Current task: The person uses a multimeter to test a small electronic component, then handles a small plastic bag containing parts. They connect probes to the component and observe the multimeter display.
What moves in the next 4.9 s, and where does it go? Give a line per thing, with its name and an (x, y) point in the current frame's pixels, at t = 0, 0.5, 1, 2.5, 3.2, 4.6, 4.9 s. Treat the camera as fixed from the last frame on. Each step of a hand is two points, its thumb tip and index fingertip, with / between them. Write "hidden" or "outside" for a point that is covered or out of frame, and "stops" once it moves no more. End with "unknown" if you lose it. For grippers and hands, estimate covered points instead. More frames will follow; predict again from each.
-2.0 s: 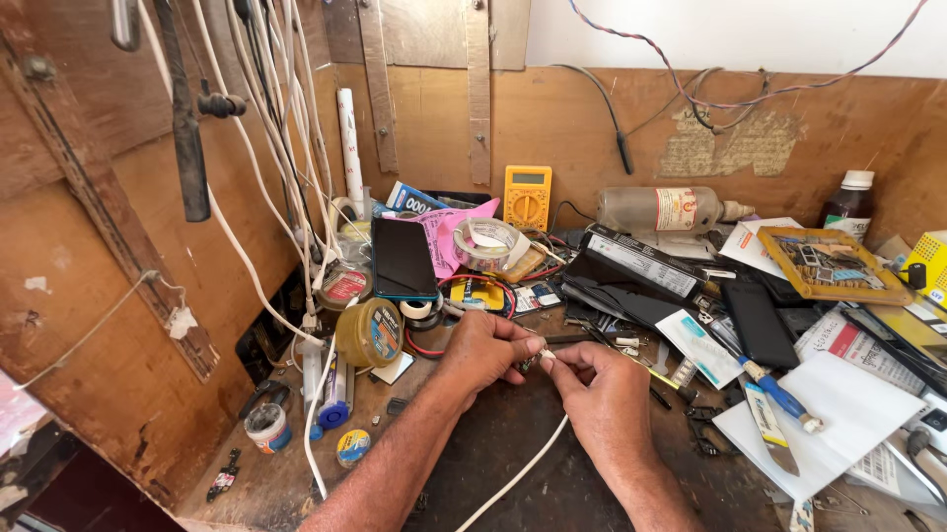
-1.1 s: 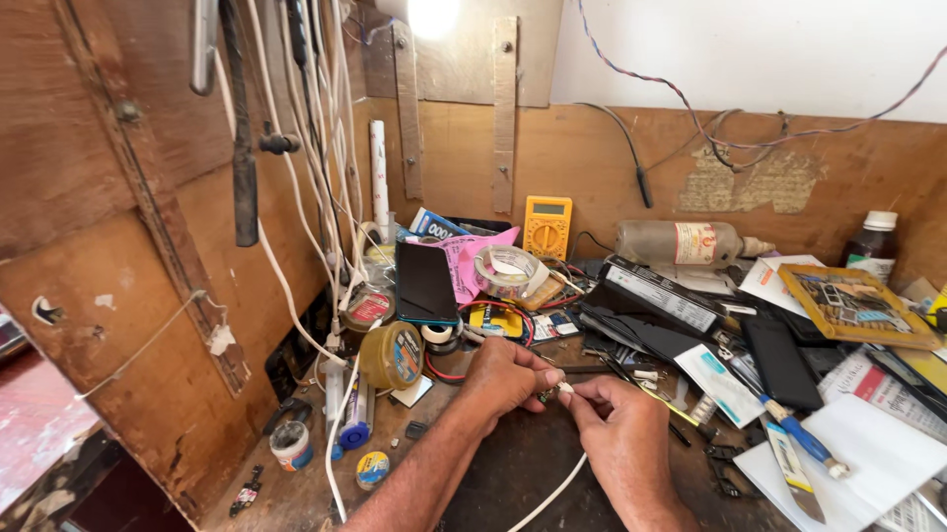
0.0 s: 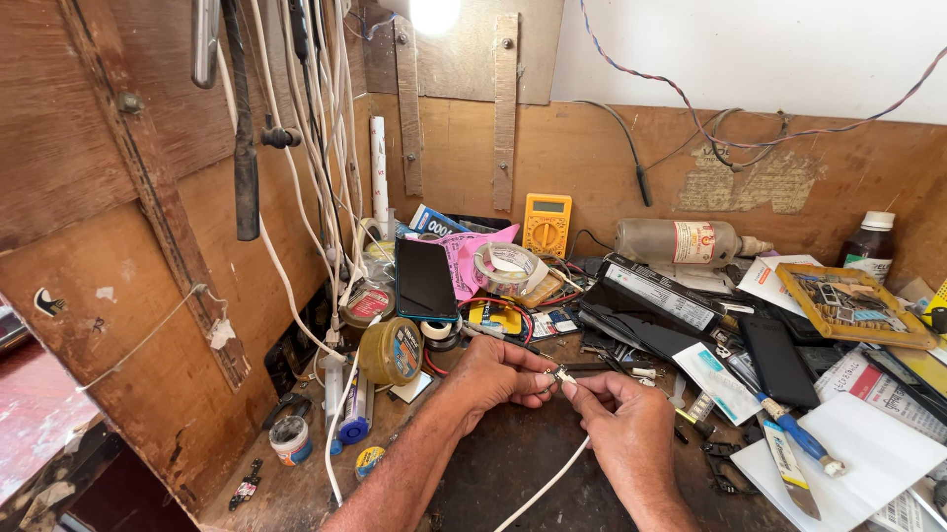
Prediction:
white USB cable: (550, 480) (554, 476) (559, 475) hidden (563, 396) (506, 508) (511, 504)
red multimeter probe: (473, 332) (473, 332) (473, 332) (473, 332) (473, 332) (473, 332) (523, 305)
left hand: (549, 378)/(552, 368) (540, 366)/(543, 361) (496, 321)/(503, 315) (548, 227)/(539, 222) (556, 225)/(543, 228) (503, 349)/(514, 337) (502, 332)/(518, 315)

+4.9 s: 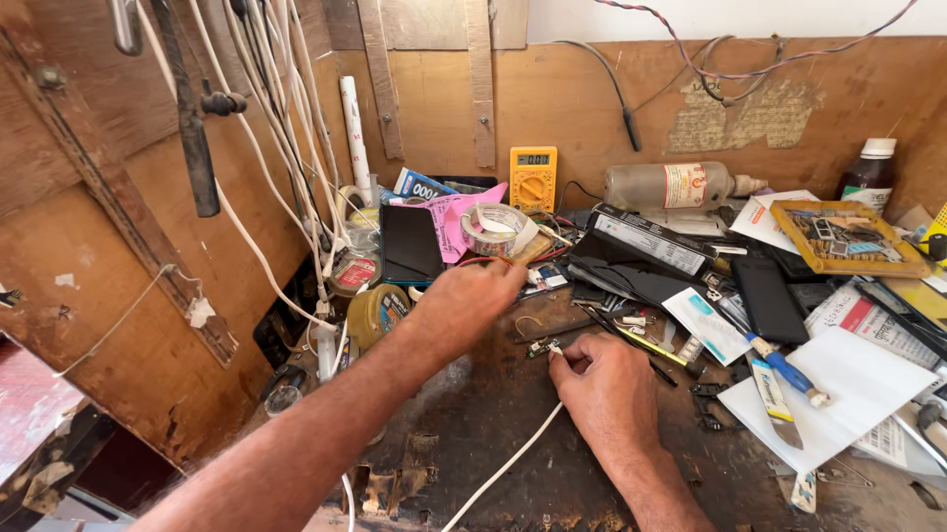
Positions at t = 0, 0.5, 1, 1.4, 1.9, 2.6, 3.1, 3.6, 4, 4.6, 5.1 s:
white USB cable: (512, 460) (525, 448) (536, 426) (539, 399) (531, 404) (528, 407) (533, 372) stops
red multimeter probe: (511, 266) (499, 319) (502, 298) (490, 313) stops
black multimeter probe: hidden (525, 322) (525, 322) (525, 322) (525, 322) (525, 322) (525, 322) (519, 317) (532, 302) (542, 288) (555, 286)
left hand: (494, 295)/(508, 276) (487, 317)/(496, 310) (514, 328)/(507, 314) (515, 324)/(503, 311) (506, 322)/(495, 315) (522, 324)/(507, 319) stops
right hand: (554, 357)/(567, 362) (554, 363)/(568, 368) (551, 360)/(568, 370) (551, 359)/(570, 364) (550, 360)/(570, 369) (549, 361)/(569, 369) (560, 332)/(563, 327) (529, 333)/(523, 323) (562, 311)/(546, 306) (568, 324)/(558, 306) (591, 284)/(576, 307)

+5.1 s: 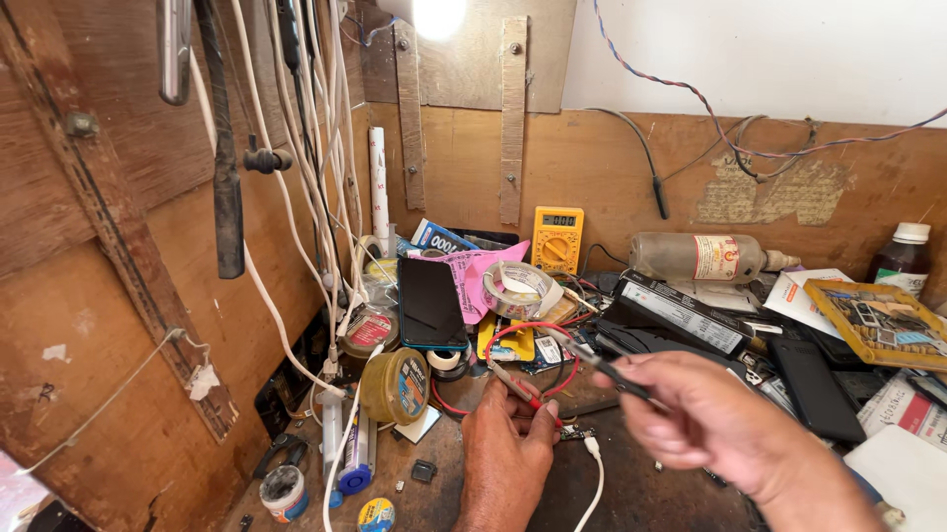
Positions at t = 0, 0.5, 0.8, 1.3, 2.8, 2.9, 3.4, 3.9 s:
red multimeter probe: (521, 390) (522, 391) (522, 390) (530, 389) (544, 388) stops
black multimeter probe: (610, 372) (642, 385) (618, 423) (609, 430) (663, 376) (656, 368) (624, 379) (625, 379)
right hand: (636, 365)/(618, 389) (642, 417)/(631, 427) (619, 457)/(619, 449) (618, 469)/(623, 459) (645, 409)/(642, 408) (632, 396)/(625, 394) (607, 393)/(603, 408) (606, 393)/(603, 410)

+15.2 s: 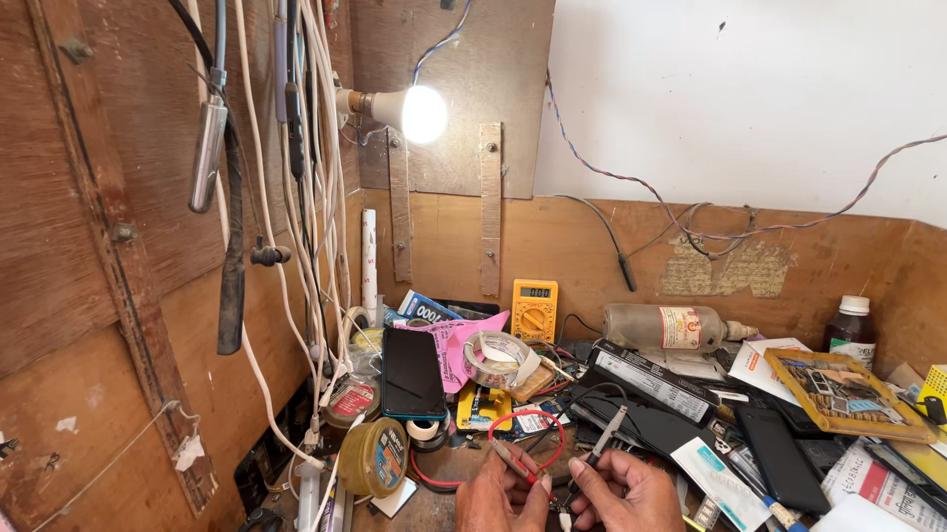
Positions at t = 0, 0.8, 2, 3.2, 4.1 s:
small circuit board: (558, 507) (558, 507) (558, 507) (558, 507) (542, 473)
white USB cable: (565, 522) (565, 522) (565, 522) (565, 522) outside
red multimeter probe: (518, 465) (519, 465) (503, 454) (506, 447) (484, 426)
black multimeter probe: (599, 446) (604, 447) (601, 448) (601, 448) (578, 438)
left hand: (542, 480)/(527, 468) (543, 483)/(530, 466) (532, 493)/(508, 494) (542, 491)/(522, 485) (531, 460)/(508, 435)
right hand: (574, 463)/(579, 482) (579, 468)/(581, 484) (578, 466)/(581, 486) (579, 465)/(582, 485) (551, 465)/(556, 477)

